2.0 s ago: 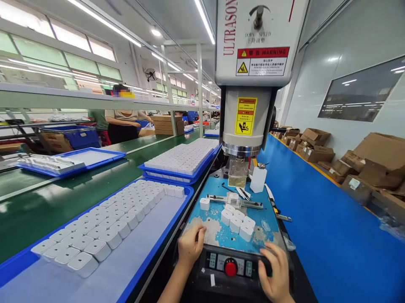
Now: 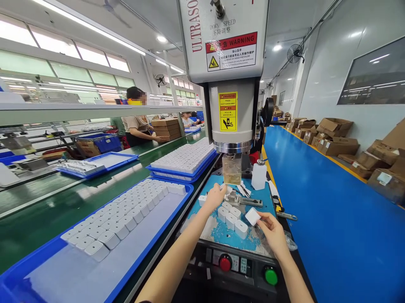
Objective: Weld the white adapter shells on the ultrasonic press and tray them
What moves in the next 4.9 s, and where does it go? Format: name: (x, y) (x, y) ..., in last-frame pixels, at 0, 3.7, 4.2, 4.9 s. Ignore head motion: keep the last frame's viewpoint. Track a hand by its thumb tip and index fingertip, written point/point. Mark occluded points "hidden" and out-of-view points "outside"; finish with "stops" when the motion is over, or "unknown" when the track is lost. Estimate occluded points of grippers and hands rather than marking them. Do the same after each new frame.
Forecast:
white adapter shell: (228, 190) (199, 207) stops
white adapter shell: (252, 216) (230, 194) stops
right hand: (257, 220)/(257, 215) (234, 196)/(230, 194) (238, 192)/(236, 193) (251, 244)/(250, 232)

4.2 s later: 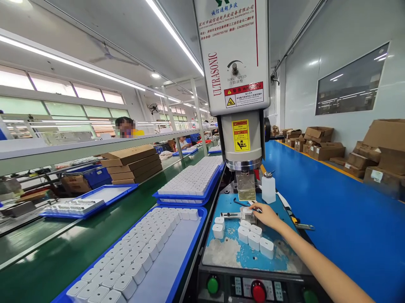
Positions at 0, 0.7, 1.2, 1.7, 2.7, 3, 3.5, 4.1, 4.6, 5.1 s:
white adapter shell: (246, 211) (246, 211) (246, 211) (246, 211) (242, 205) (221, 238) (217, 235) stops
white adapter shell: (267, 247) (267, 247) (274, 236) (280, 231) (281, 232) (279, 233) (277, 231) (244, 211) stops
right hand: (255, 206)/(253, 208) (281, 261)/(277, 248) (280, 235)/(278, 234) (287, 229)/(285, 231) (287, 231)/(285, 231) (286, 231)/(284, 232) (282, 230)/(282, 230) (249, 212)/(247, 210) (265, 218)/(262, 216) (276, 253)/(271, 246)

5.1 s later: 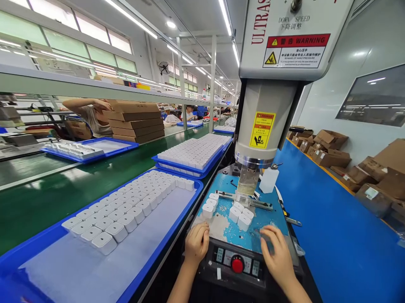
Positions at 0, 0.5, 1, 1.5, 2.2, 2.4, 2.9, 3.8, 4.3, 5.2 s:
white adapter shell: (242, 196) (242, 195) (242, 195) (232, 195) (205, 219) (206, 217) stops
white adapter shell: (248, 214) (249, 212) (261, 208) (260, 208) (250, 195) (249, 195) (241, 195) (243, 197) (243, 195) (244, 193)
white adapter shell: (244, 222) (244, 222) (244, 222) (244, 222) (244, 222) (244, 222) (244, 222) (244, 222) (244, 220) (265, 206)
left hand: (205, 230)/(211, 231) (215, 223)/(220, 223) (248, 198)/(239, 198) (237, 196)/(231, 196) (204, 227)/(199, 222) (204, 232)/(204, 228) (204, 231)/(206, 228) (201, 231)/(207, 228) (202, 229)/(206, 227) (250, 196)/(240, 195)
right hand: (262, 238)/(259, 230) (254, 219)/(249, 215) (265, 212)/(264, 208) (263, 211)/(261, 207) (254, 198)/(251, 196) (253, 197)/(250, 194) (247, 197)/(243, 194) (261, 257)/(259, 249) (248, 227)/(245, 219) (270, 207)/(270, 208)

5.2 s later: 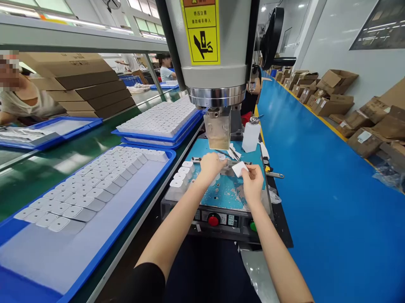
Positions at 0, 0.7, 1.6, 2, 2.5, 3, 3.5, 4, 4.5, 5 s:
white adapter shell: (221, 157) (194, 183) (196, 166) stops
white adapter shell: (240, 169) (235, 170) (232, 167) (219, 159) stops
left hand: (227, 160)/(217, 160) (199, 183)/(191, 181) (195, 202)/(200, 195) (194, 207)/(201, 198) (190, 206)/(198, 202) stops
right hand: (244, 169)/(245, 170) (238, 171)/(240, 171) (233, 168)/(234, 165) (220, 160)/(219, 158) (230, 169)/(231, 165) (222, 178)/(221, 167) (217, 167)/(217, 159) (242, 214)/(239, 206) (221, 186)/(215, 178) (232, 201)/(224, 195)

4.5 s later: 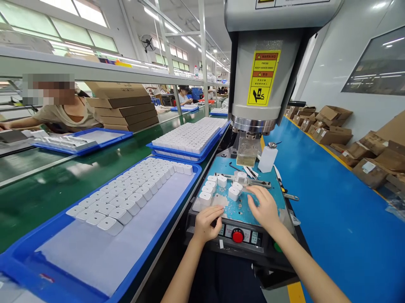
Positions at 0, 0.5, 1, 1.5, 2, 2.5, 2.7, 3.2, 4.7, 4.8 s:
white adapter shell: (241, 177) (241, 177) (241, 177) (241, 177) (243, 175) (230, 176) (222, 180) (221, 185) stops
white adapter shell: (237, 187) (237, 187) (236, 185) (241, 188) (245, 186) (249, 184) (249, 183) (250, 177) (240, 177) (240, 177)
left hand: (219, 218)/(226, 212) (218, 217)/(226, 211) (220, 214)/(226, 212) (235, 183)/(236, 182) (247, 177)/(238, 174) (235, 177)/(226, 176) (225, 184)/(217, 179) (227, 206)/(227, 200) (220, 220)/(225, 208) (220, 220)/(225, 208)
right hand: (251, 198)/(245, 191) (258, 214)/(252, 208) (241, 190)/(238, 190) (247, 190)/(243, 188) (248, 191)/(244, 189) (254, 187)/(252, 186) (254, 187)/(252, 185) (255, 180)/(252, 177) (257, 238)/(254, 234) (259, 239)/(254, 234)

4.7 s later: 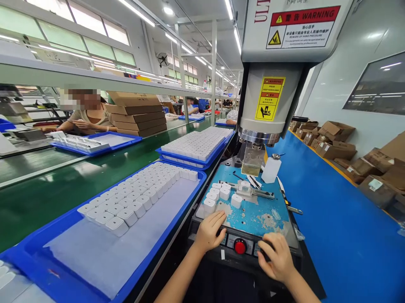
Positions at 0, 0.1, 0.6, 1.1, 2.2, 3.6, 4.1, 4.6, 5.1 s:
white adapter shell: (244, 185) (244, 185) (244, 185) (244, 185) (236, 188) (222, 199) stops
white adapter shell: (237, 201) (237, 201) (236, 200) (263, 197) (261, 194) (245, 186) stops
left hand: (224, 228)/(229, 216) (223, 228)/(229, 216) (223, 228)/(229, 217) (252, 204)/(250, 192) (244, 203)/(245, 189) (226, 225)/(231, 216) (225, 224)/(231, 216) (225, 221)/(231, 218) (226, 221)/(231, 219)
right hand: (261, 249)/(257, 244) (262, 251)/(257, 245) (240, 203)/(237, 203) (269, 198)/(268, 198) (266, 196)/(266, 195) (253, 188)/(249, 185) (259, 233)/(251, 227) (254, 211)/(252, 211) (240, 186)/(248, 184)

